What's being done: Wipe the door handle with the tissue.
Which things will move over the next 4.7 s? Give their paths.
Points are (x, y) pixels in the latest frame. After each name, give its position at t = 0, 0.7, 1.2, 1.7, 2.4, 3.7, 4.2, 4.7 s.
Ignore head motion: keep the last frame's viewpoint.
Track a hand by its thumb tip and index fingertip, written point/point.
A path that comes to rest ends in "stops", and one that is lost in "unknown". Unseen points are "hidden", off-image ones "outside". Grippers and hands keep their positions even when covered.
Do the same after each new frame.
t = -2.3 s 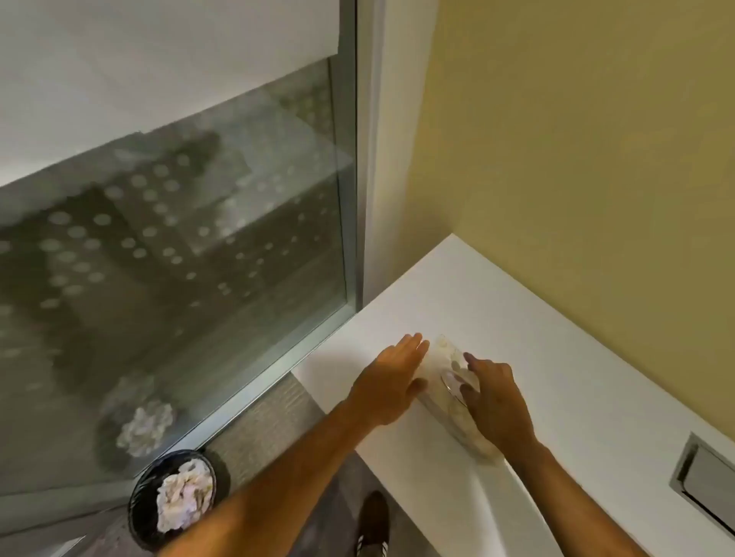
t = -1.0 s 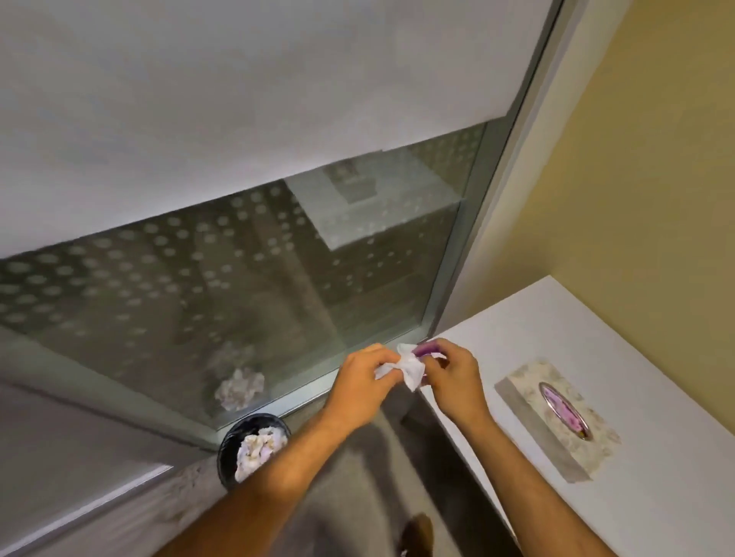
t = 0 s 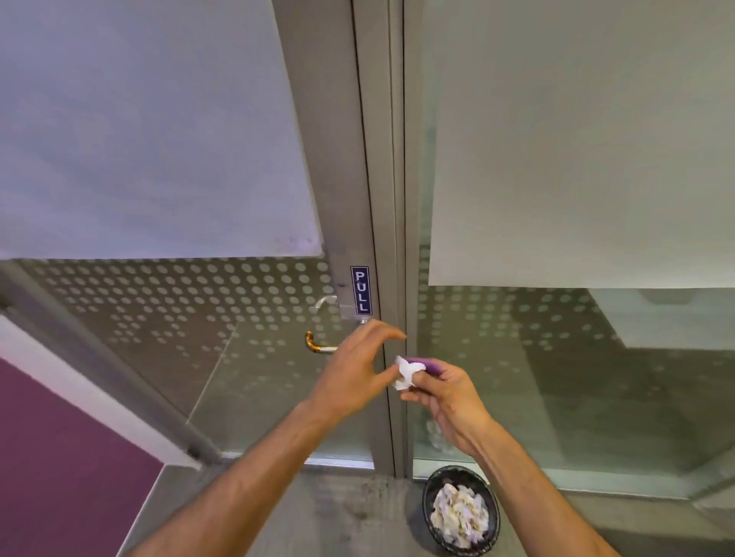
white paper tissue: (407, 372) (347, 280) (340, 307) (358, 273) (354, 312) (362, 330) (358, 337) (358, 337)
left hand: (397, 367)/(400, 340) (332, 264)/(366, 233) stops
right hand: (409, 377)/(403, 363) (339, 283)/(342, 282) (336, 310)/(339, 311) (349, 273)/(350, 272) (350, 314)/(356, 312) (369, 334)/(369, 329) (372, 348)/(362, 335) (362, 345)/(362, 339)

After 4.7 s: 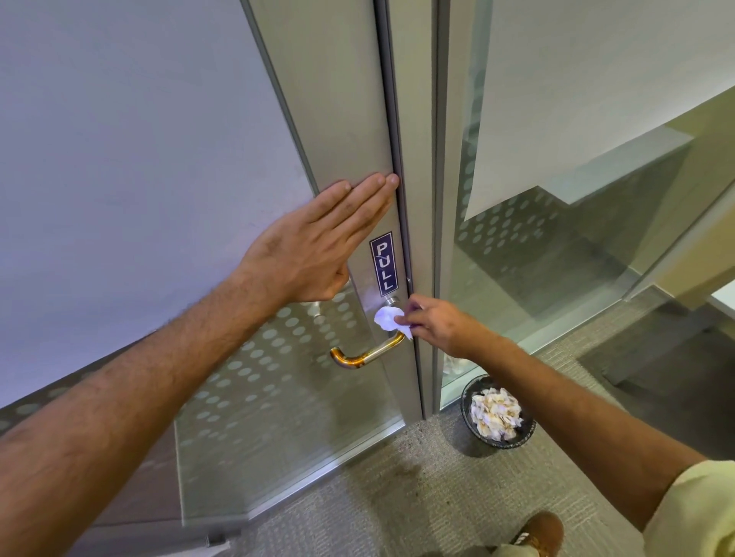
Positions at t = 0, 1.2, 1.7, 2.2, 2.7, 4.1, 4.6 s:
white paper tissue: (392, 320) (391, 343) (356, 358) (340, 365) (320, 356) (401, 323) (387, 330)
right hand: (407, 327)/(398, 321) (387, 346)/(383, 332) (354, 367)/(352, 352) (357, 378)/(348, 363) (331, 368)/(326, 366) (407, 326)/(407, 317) (396, 324)/(394, 318)

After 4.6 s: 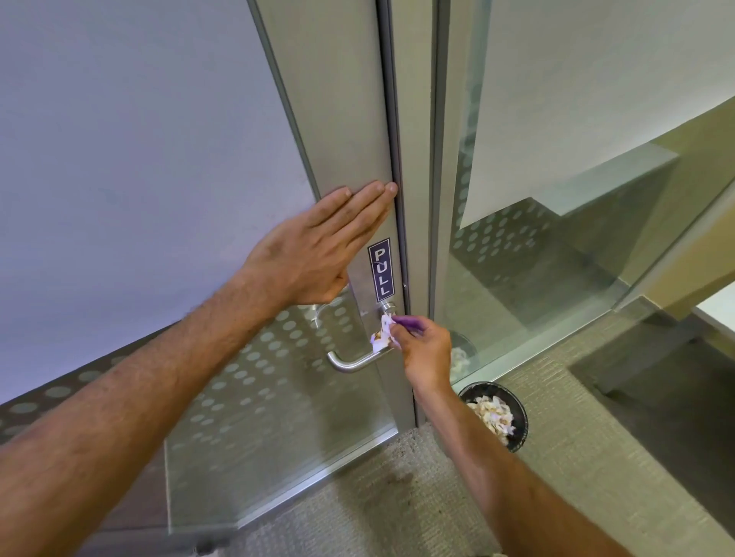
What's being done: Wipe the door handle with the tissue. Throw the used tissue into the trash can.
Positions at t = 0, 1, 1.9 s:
white paper tissue: (384, 334) (426, 346) (516, 401)
left hand: (350, 251)/(385, 187) (342, 277)/(374, 208) (478, 402)/(462, 378)
right hand: (392, 329)/(391, 322) (435, 342)/(438, 327) (521, 405)/(516, 400)

